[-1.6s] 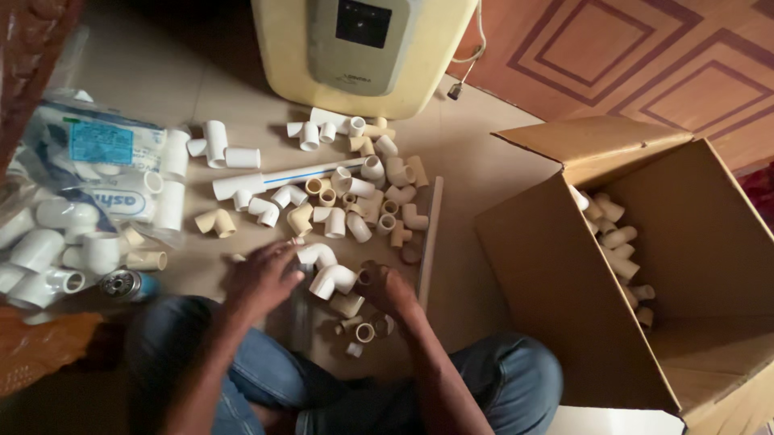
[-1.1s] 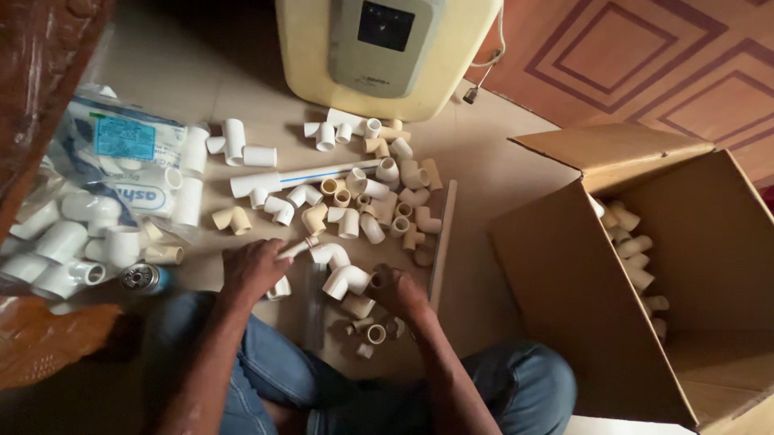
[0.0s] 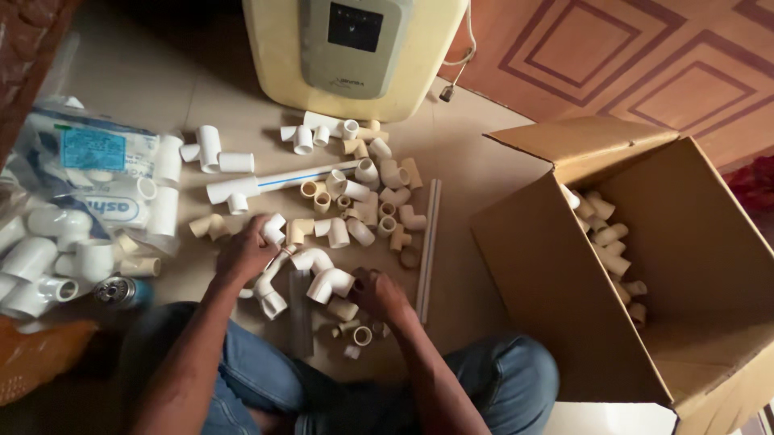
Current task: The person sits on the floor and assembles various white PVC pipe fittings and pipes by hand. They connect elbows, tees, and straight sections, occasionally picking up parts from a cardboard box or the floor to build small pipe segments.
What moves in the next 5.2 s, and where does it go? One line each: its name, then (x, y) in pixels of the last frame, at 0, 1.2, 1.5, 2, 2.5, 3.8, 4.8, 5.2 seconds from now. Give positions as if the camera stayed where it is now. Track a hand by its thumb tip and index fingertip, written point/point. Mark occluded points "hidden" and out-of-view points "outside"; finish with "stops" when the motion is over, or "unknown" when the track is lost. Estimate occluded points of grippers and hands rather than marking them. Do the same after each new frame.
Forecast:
plain white PVC elbow: (273, 228) (270, 231) (260, 229) (265, 238) (308, 272) hidden (286, 250) (302, 264)
white elbow with brass thread: hidden hidden hidden (252, 284) (299, 299) (396, 237) (395, 242) (356, 261)
left hand: (276, 247)/(269, 219) (277, 254)/(278, 232) (271, 247)/(265, 231) (241, 249)/(258, 235) (286, 260)/(322, 259) (336, 301)/(336, 268) (275, 260)/(268, 239) (300, 270)/(288, 254)
right hand: (347, 294)/(353, 279) (351, 298)/(355, 265) (357, 300)/(360, 265) (348, 295)/(351, 253) (305, 325)/(316, 255) (381, 247)/(390, 241) (384, 252)/(399, 235) (354, 277)/(358, 242)

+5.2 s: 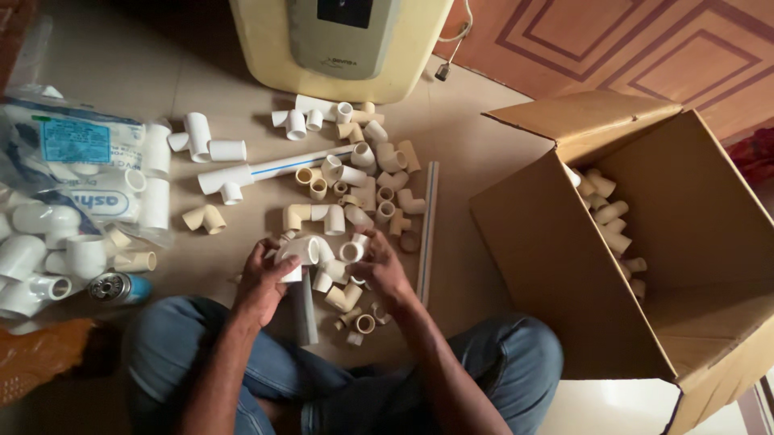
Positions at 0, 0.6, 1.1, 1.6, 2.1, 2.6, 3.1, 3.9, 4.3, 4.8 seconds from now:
plain white PVC elbow: (298, 255) (301, 271) (299, 272) (300, 271) (305, 272) (305, 273) (289, 262) (290, 271) (290, 261) (307, 272)
white elbow with brass thread: (353, 250) (335, 256) (331, 260) (333, 258) (338, 260) (338, 260) (375, 232) (344, 256) (345, 252) (336, 256)
left hand: (295, 260)/(283, 245) (317, 280)/(317, 255) (318, 283)/(315, 257) (320, 283)/(311, 252) (319, 281)/(315, 249) (320, 281)/(315, 249) (307, 260)/(293, 239) (285, 250)/(294, 234) (307, 266)/(294, 235) (329, 278)/(310, 238)
right hand: (351, 267)/(355, 231) (336, 272)/(341, 233) (335, 274)/(336, 243) (334, 275)/(336, 247) (333, 275)/(333, 247) (335, 274)/(335, 243) (369, 245)/(377, 219) (336, 269)/(346, 235) (340, 266)/(345, 243) (336, 270)/(337, 239)

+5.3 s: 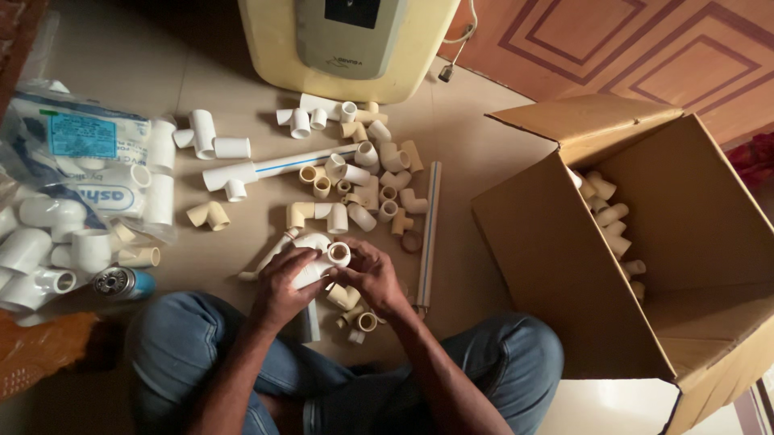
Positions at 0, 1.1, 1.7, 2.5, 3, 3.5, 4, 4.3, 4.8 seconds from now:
plain white PVC elbow: (308, 272) (302, 264) (275, 253) (284, 256) (305, 269) (310, 277) (311, 277) (310, 276) (283, 267)
white elbow with brass thread: (335, 256) (325, 248) (288, 227) (302, 236) (327, 251) (340, 262) (338, 259) (336, 256) (381, 226)
wide white PVC elbow: hidden hidden (368, 264) (370, 241) (354, 260) (348, 279) (344, 284) (343, 285) (371, 254)
left hand: (324, 278)/(315, 251) (318, 266)/(306, 240) (293, 246)/(274, 231) (304, 257)/(286, 239) (320, 270)/(308, 250) (322, 281)/(319, 258) (329, 278)/(325, 251) (329, 279)/(322, 247) (299, 250)/(283, 235)
right hand: (334, 271)/(336, 241) (353, 261)/(353, 218) (357, 275)/(369, 253) (378, 239)/(373, 228) (364, 256)/(350, 229) (335, 277)/(334, 259) (332, 275)/(333, 261) (331, 270)/(331, 260) (383, 229)/(371, 227)

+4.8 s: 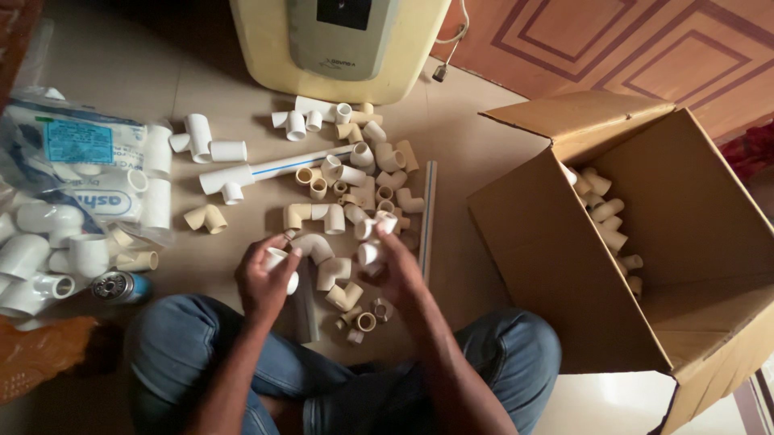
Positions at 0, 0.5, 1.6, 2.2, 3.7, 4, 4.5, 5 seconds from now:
plain white PVC elbow: (282, 268) (280, 270) (287, 272) (305, 273) (368, 270) (371, 290) stops
white elbow with brass thread: (379, 226) (520, 190) hidden hidden hidden hidden hidden hidden
wide white PVC elbow: (369, 254) (491, 215) hidden hidden hidden hidden hidden hidden
left hand: (297, 252)/(282, 237) (282, 247)/(269, 235) (282, 243)/(267, 236) (293, 254)/(304, 233) (283, 255)/(275, 243) (291, 254)/(282, 245) (302, 259)/(291, 251) (309, 264)/(297, 246)
right hand: (380, 229)/(369, 227) (529, 200)/(510, 189) (689, 184)/(693, 177) (326, 316)/(321, 274) (372, 267)/(376, 246) (367, 277)/(367, 256) (356, 282)/(357, 265) (380, 251)/(385, 241)

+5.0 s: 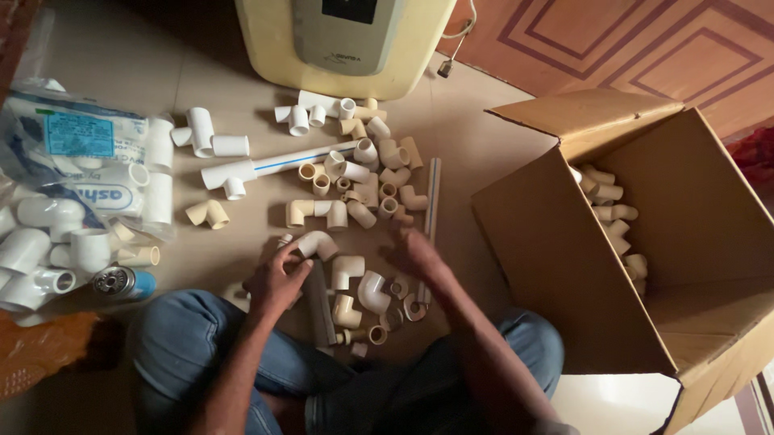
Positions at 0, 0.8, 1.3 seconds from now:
right hand: (382, 250)/(387, 240) (374, 223)/(380, 179) (330, 261)/(330, 225)

